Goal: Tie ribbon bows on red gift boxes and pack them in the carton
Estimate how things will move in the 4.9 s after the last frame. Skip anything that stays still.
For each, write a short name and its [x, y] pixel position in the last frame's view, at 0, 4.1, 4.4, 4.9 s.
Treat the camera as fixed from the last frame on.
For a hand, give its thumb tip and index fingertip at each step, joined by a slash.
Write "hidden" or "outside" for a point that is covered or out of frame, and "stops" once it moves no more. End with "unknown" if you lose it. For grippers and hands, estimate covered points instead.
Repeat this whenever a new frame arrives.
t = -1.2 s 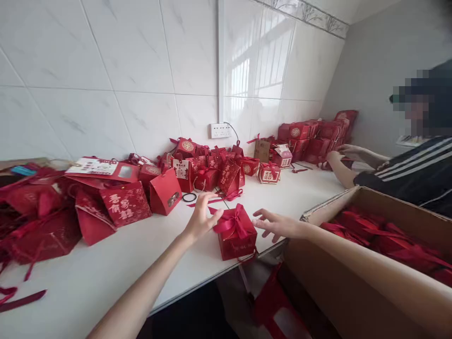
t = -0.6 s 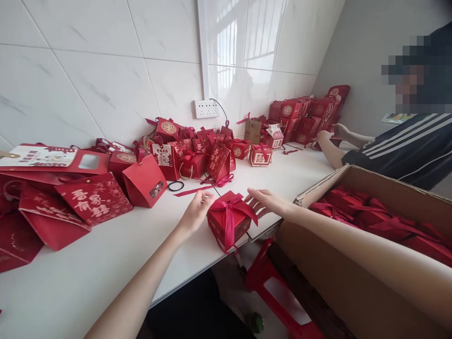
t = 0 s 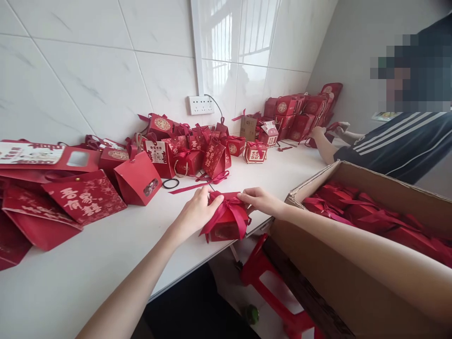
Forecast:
red gift box with ribbon and cord handles: hidden outside outside [38, 313]
left hand: [220, 195]/[213, 195] outside outside outside

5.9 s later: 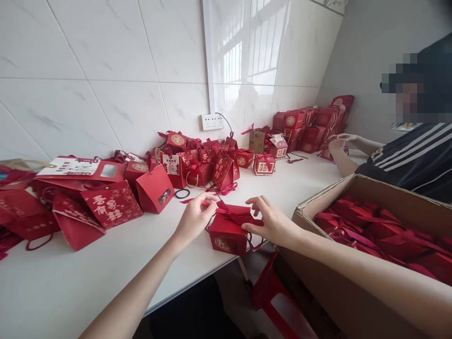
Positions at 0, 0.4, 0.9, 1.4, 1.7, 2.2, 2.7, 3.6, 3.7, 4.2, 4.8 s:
red gift box with ribbon and cord handles: [230, 230] [236, 230] [237, 224] [238, 224] [238, 224] [238, 228] [240, 228] [242, 227] stops
left hand: [218, 201]/[218, 199] [219, 230]/[225, 225] [231, 242]/[240, 238] [226, 241]/[233, 231] [231, 211]/[236, 207] [241, 215]/[239, 215] [240, 215]/[238, 217] [241, 213]/[237, 217] [241, 213]/[237, 216] [235, 210]/[232, 211] [230, 208]/[226, 220]
right hand: [243, 224]/[245, 207] [248, 220]/[249, 213] [245, 244]/[247, 240] [240, 236]/[239, 236] [237, 235]/[234, 230] [241, 235]/[238, 238] [241, 243]/[238, 239] [258, 234]/[271, 244] [257, 238]/[272, 242] [249, 206]/[264, 221] [256, 210]/[265, 223]

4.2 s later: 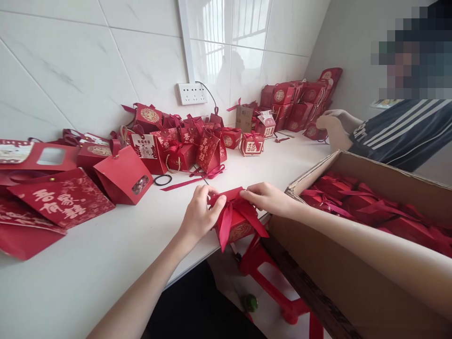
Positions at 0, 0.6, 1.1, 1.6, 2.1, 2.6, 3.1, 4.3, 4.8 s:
left hand: [222, 195]/[219, 196] [217, 193]/[213, 207] [212, 197]/[211, 207] [216, 199]/[212, 210] [232, 204]/[233, 209] [235, 208]/[236, 212] [232, 205]/[233, 208] [221, 199]/[212, 212] [218, 199]/[213, 208]
right hand: [238, 190]/[254, 204] [246, 194]/[256, 206] [250, 188]/[254, 196] [237, 205]/[233, 207] [236, 225]/[232, 224] [234, 228]/[231, 229] [246, 205]/[269, 219] [244, 200]/[257, 205] [244, 194]/[250, 192]

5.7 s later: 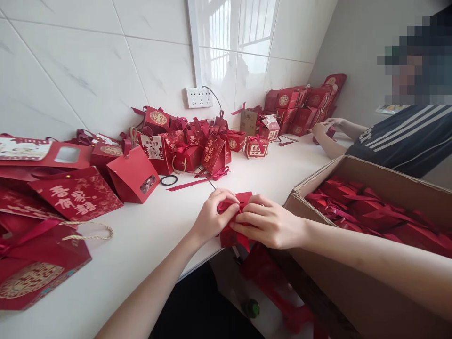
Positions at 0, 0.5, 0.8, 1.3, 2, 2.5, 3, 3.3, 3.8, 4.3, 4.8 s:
red gift box with ribbon and cord handles: [237, 221] [238, 220] [239, 222] [241, 223] [300, 237] [188, 252] [146, 278] [136, 279] outside outside [141, 280]
left hand: [234, 205]/[237, 203] [238, 213]/[241, 208] [237, 216]/[239, 194] [236, 227]/[231, 190] [277, 255]/[280, 261] [165, 237]/[157, 228] [131, 244]/[135, 243] outside [31, 174]/outside outside/[19, 169] [103, 270]/[104, 269]
right hand: [242, 229]/[233, 226] [257, 271]/[241, 255] [248, 225]/[242, 187] [255, 241]/[236, 193] [303, 257]/[309, 206] [211, 269]/[186, 203] [160, 256]/[186, 261] [223, 197]/[245, 212] [100, 136]/[99, 160] [97, 148]/[91, 169] [181, 217]/[187, 201]

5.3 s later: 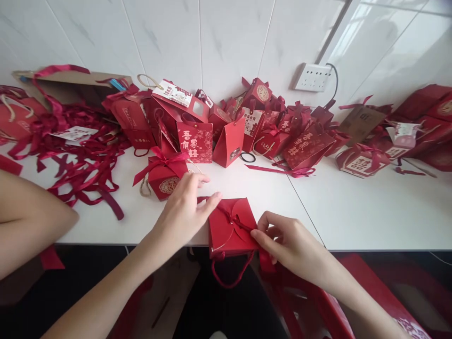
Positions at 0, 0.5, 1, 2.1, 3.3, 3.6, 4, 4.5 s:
red gift box with ribbon and cord handles: [232, 227] [228, 224] [228, 223] [231, 228] [237, 233] [238, 234] [243, 245] [240, 246]
left hand: [219, 197]/[212, 186] [224, 225]/[225, 191] [219, 216]/[216, 222] [206, 210]/[192, 226] [214, 217]/[201, 232] [214, 216]/[201, 230] [215, 218]/[215, 219] [220, 220]/[219, 221]
right hand: [253, 231]/[265, 242] [245, 230]/[253, 235] [248, 224]/[257, 238] [270, 210]/[273, 234] [271, 226]/[273, 240] [276, 229]/[276, 240] [261, 224]/[251, 227] [242, 211]/[229, 207]

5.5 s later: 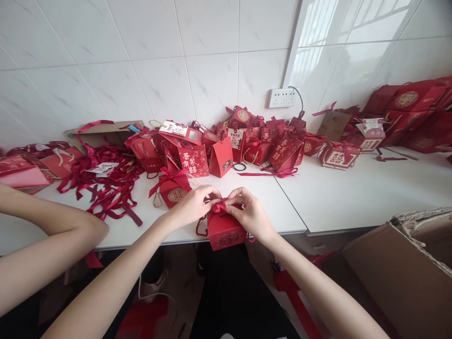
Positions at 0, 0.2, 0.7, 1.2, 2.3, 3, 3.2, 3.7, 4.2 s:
left hand: [219, 201]/[219, 202] [215, 206]/[218, 207] [220, 206]/[220, 208] [224, 203]/[224, 205] [214, 214]/[215, 217] [212, 216]/[210, 222] [211, 216]/[209, 221] [212, 222]/[226, 220] [225, 213]/[231, 217]
right hand: [225, 205]/[231, 201] [225, 205]/[230, 202] [227, 206]/[228, 205] [234, 203]/[231, 206] [251, 206]/[250, 208] [239, 209]/[248, 215] [247, 209]/[254, 214] [221, 205]/[223, 210] [248, 220]/[256, 228]

